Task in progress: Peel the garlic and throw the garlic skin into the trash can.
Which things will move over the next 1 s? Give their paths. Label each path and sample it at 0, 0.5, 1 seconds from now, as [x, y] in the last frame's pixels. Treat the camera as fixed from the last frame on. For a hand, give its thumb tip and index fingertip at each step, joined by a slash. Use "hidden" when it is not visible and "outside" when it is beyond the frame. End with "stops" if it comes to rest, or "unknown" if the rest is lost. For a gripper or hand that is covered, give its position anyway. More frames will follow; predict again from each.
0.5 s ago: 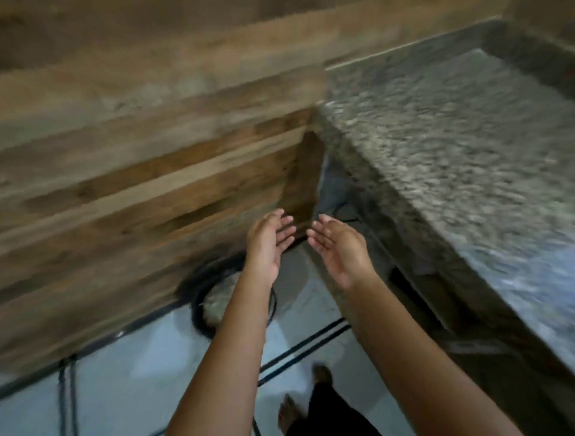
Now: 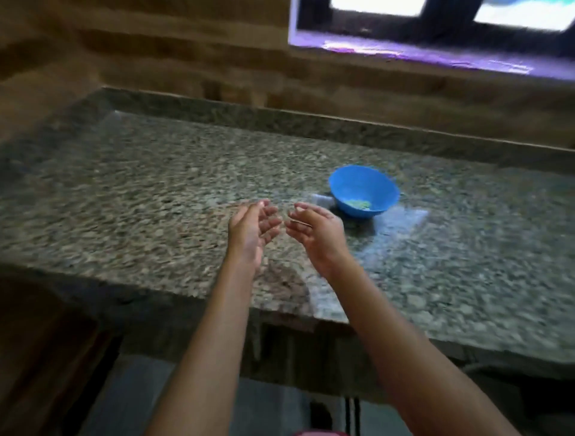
left hand: [261, 204]/[270, 203] [341, 213]/[349, 213] [351, 194]/[358, 194]
right hand: [295, 214]/[293, 208] [392, 234]/[391, 235] [387, 193]/[385, 195]

